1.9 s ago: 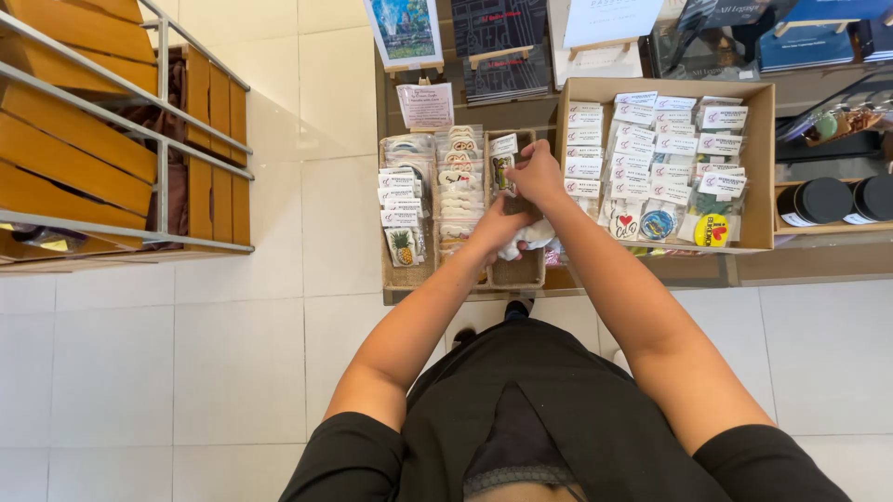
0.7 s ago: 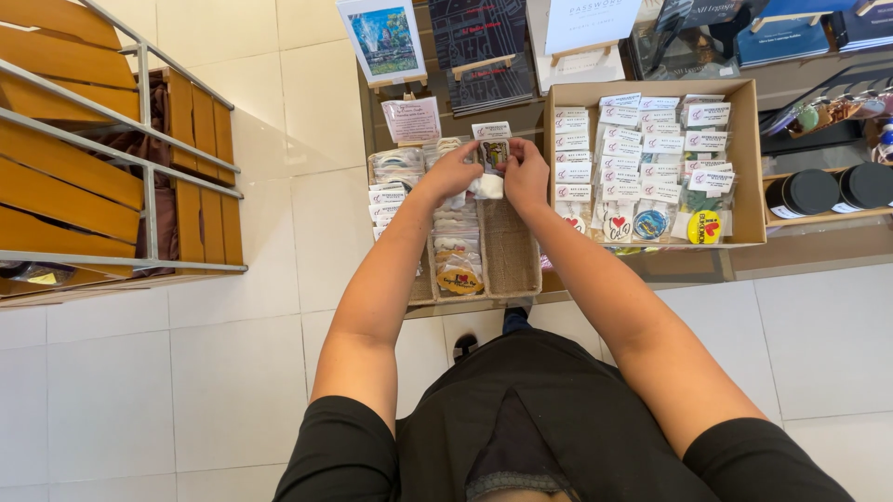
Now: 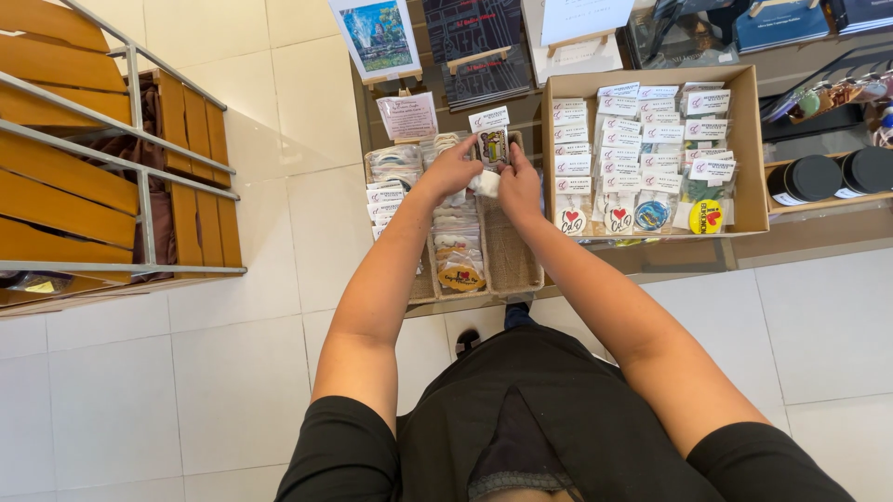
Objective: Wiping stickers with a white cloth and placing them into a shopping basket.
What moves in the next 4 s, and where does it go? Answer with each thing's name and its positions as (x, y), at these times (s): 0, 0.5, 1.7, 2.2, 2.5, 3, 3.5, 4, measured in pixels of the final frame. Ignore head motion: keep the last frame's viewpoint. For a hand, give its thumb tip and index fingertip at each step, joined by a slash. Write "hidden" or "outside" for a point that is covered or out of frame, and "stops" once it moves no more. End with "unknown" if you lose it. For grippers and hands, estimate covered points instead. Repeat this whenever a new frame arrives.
white cloth: (486, 183) (489, 180) (505, 262) (574, 353) (612, 434) outside (621, 464) (620, 445)
packaged sticker with white header card: hidden hidden hidden hidden hidden hidden (642, 441) (628, 411)
left hand: (487, 169)/(482, 141) (486, 165)/(483, 132) (510, 288)/(513, 239) (577, 385)/(585, 336) (625, 472)/(621, 423) outside/(629, 496) (625, 471)/(615, 458) (623, 453)/(616, 438)
right hand: (511, 170)/(513, 142) (512, 171)/(517, 144) (523, 255)/(516, 248) (584, 343)/(584, 335) (620, 417)/(621, 411) (686, 488)/(679, 484) (651, 468)/(647, 461) (622, 421)/(633, 420)

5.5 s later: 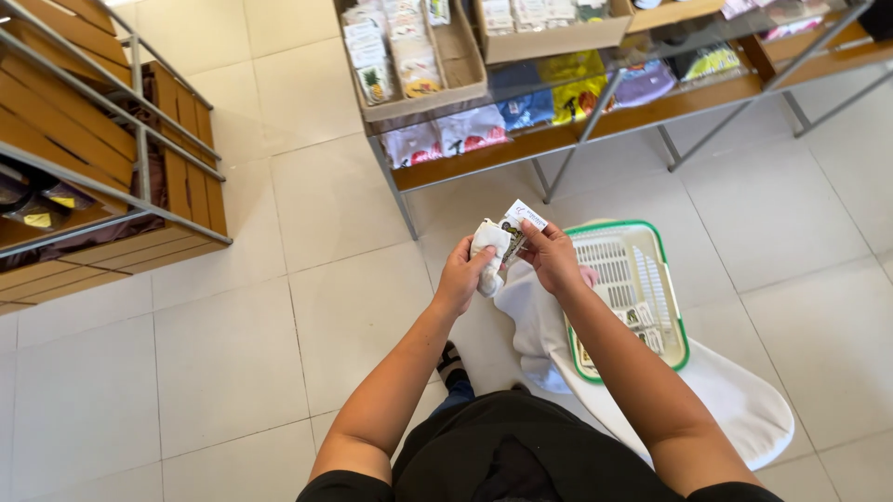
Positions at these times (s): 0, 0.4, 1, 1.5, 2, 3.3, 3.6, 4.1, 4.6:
white cloth: (488, 251) (444, 223) (417, 170) (437, 131) (470, 153) (534, 165) (545, 153) (526, 127) (461, 97)
packaged sticker with white header card: (519, 227) (485, 211) (451, 197) (454, 174) (465, 145) (535, 157) (541, 189) (523, 164) (495, 95)
left hand: (493, 248)/(491, 238) (441, 221)/(445, 204) (412, 176)/(414, 152) (429, 139)/(431, 114) (463, 170)/(468, 140) (521, 178)/(527, 152) (541, 154)/(543, 133) (521, 119)/(522, 109) (460, 92)/(465, 86)
right hand: (526, 222)/(526, 220) (497, 202)/(486, 199) (468, 178)/(446, 185) (476, 146)/(447, 163) (496, 124)/(465, 142) (546, 134)/(502, 145) (543, 136)/(509, 147) (530, 117)/(498, 125) (508, 76)/(481, 79)

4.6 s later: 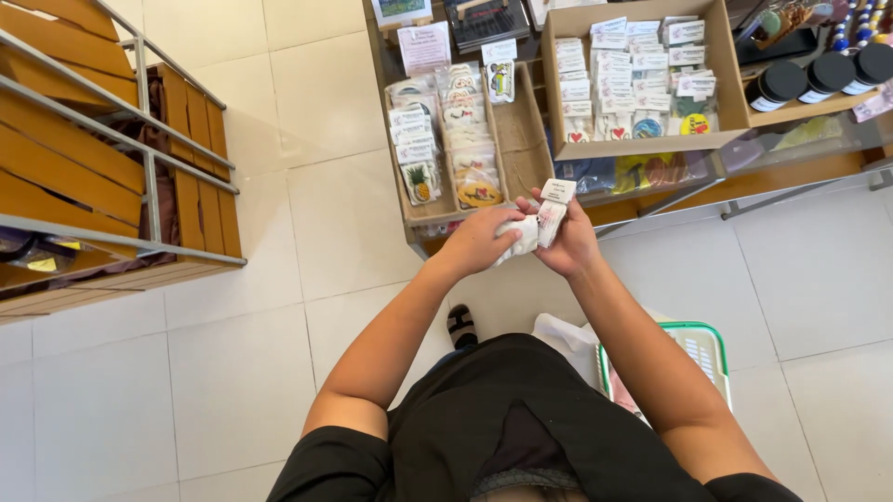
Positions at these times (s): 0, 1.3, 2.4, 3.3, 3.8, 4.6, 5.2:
white cloth: (519, 237) (484, 153) (496, 168) (501, 203) (494, 267) (614, 421) (624, 415)
packaged sticker with white header card: (553, 209) (486, 106) (488, 101) (496, 84) stops
left hand: (520, 236)/(523, 219) (482, 125)/(483, 119) (498, 139)/(484, 127) (491, 169)/(496, 165) (497, 259)/(492, 235) (623, 418)/(624, 414) (635, 415)/(632, 404)
right hand: (570, 189)/(537, 187) (494, 100)/(497, 92) (508, 84)/(501, 61) (519, 165)/(521, 139) (521, 259)/(506, 262) (622, 414)/(624, 412) (650, 421)/(650, 417)

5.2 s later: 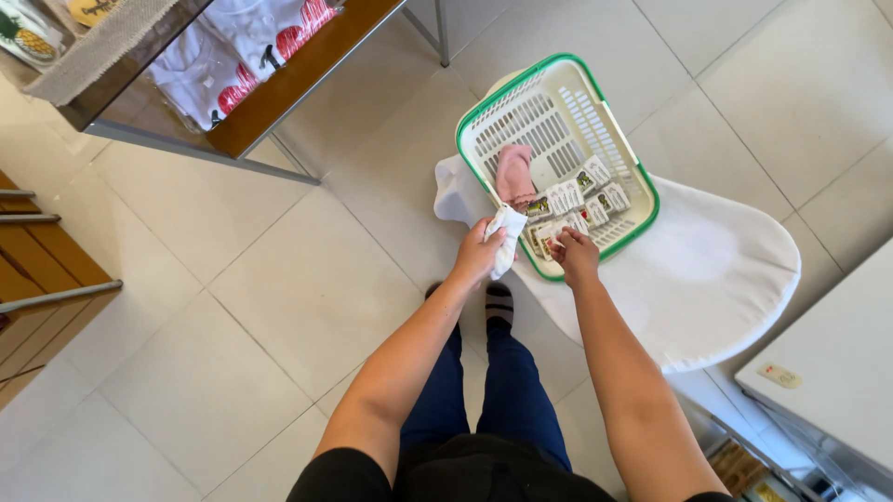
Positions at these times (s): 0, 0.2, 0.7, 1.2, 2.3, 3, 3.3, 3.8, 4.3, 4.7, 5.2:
white cloth: (504, 237) (503, 228) (504, 224) (498, 236) (391, 327) (98, 236) (75, 211) (60, 94) outside (165, 70) (109, 53)
packaged sticker with white header card: (554, 201) (554, 201) (551, 195) (588, 209) (449, 433) (5, 369) outside outside outside outside outside
left hand: (512, 230)/(511, 221) (507, 222)/(501, 215) (504, 220)/(499, 211) (504, 231)/(496, 218) (392, 348)/(385, 312) (108, 274)/(95, 221) (68, 243)/(78, 194) (61, 135)/(57, 78) outside (137, 37)/outside (82, 21)/outside
right hand: (565, 233)/(566, 229) (566, 223)/(570, 217) (545, 212)/(549, 211) (586, 202)/(586, 199) (479, 271)/(465, 260) (247, 225)/(235, 209) (220, 202)/(205, 183) (158, 67)/(141, 55) outside outside outside

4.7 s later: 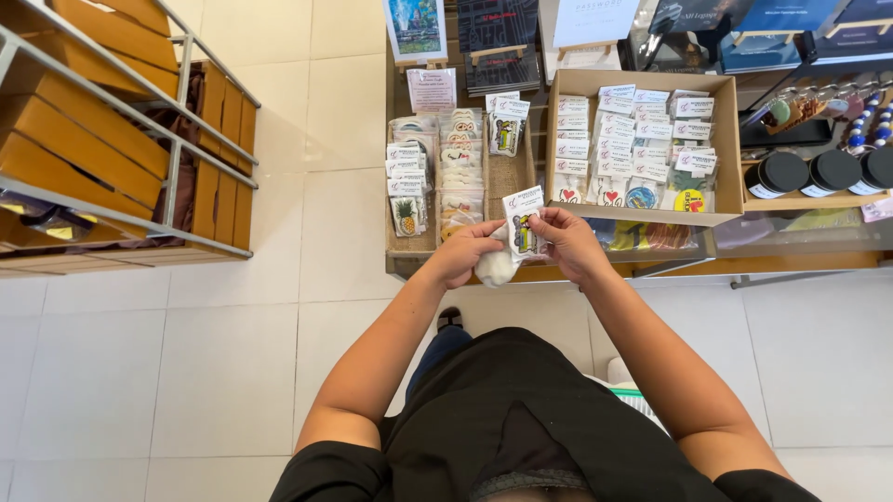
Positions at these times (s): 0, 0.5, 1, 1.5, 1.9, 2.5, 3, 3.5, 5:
white cloth: (495, 265) (474, 237) (457, 204) (490, 176) (492, 176) (490, 175) (490, 180) (487, 189) (460, 246)
packaged sticker with white header card: (525, 224) (513, 210) (526, 172) (514, 141) (511, 139) (503, 136) (502, 139) (501, 137) (509, 134)
left hand: (499, 247)/(508, 220) (479, 221)/(494, 202) (465, 174)/(481, 178) (491, 150)/(500, 145) (494, 150)/(497, 151) (490, 148)/(489, 141) (491, 153)/(493, 144) (492, 160)/(497, 153) (469, 207)/(475, 211)
right hand: (526, 216)/(533, 215) (516, 199)/(524, 196) (531, 164)/(544, 161) (514, 147)/(525, 136) (518, 144)/(524, 133) (517, 136)/(517, 119) (518, 136)/(516, 118) (513, 141)/(510, 123) (512, 240)/(505, 235)

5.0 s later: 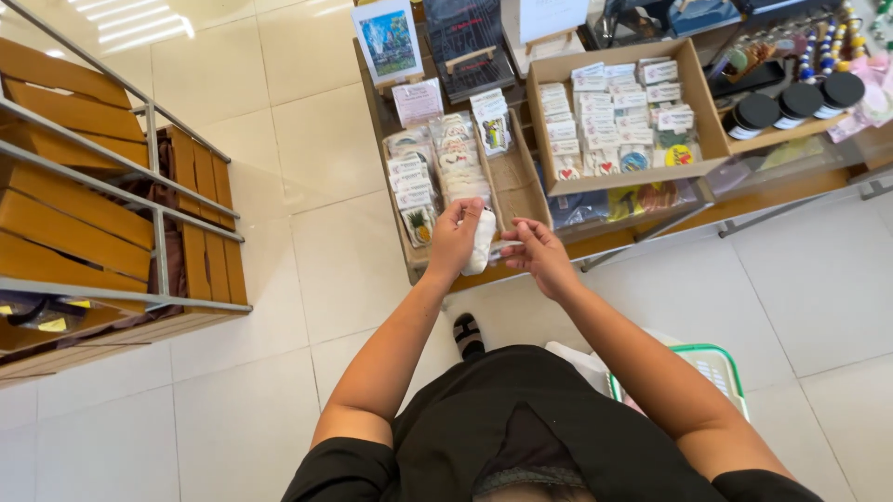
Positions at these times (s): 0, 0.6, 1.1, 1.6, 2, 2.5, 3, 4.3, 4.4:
white cloth: (480, 241) (577, 363) (613, 438) (602, 452) (626, 427) (625, 414) (621, 428) outside outside
packaged sticker with white header card: hidden hidden (676, 428) (676, 428) (676, 428) (667, 397) (711, 415) outside outside
left hand: (480, 201)/(485, 204) (591, 335)/(588, 330) (641, 440)/(631, 429) (617, 435)/(607, 432) (640, 409)/(634, 413) (635, 398)/(630, 402) (633, 410)/(627, 412) outside outside/(517, 500)
right hand: (524, 223)/(516, 221) (570, 373)/(573, 342) (604, 437)/(615, 425) (637, 461)/(640, 454) (647, 425)/(648, 421) (640, 394)/(645, 395) (663, 399)/(666, 403) (591, 501)/(585, 486) outside/(575, 490)

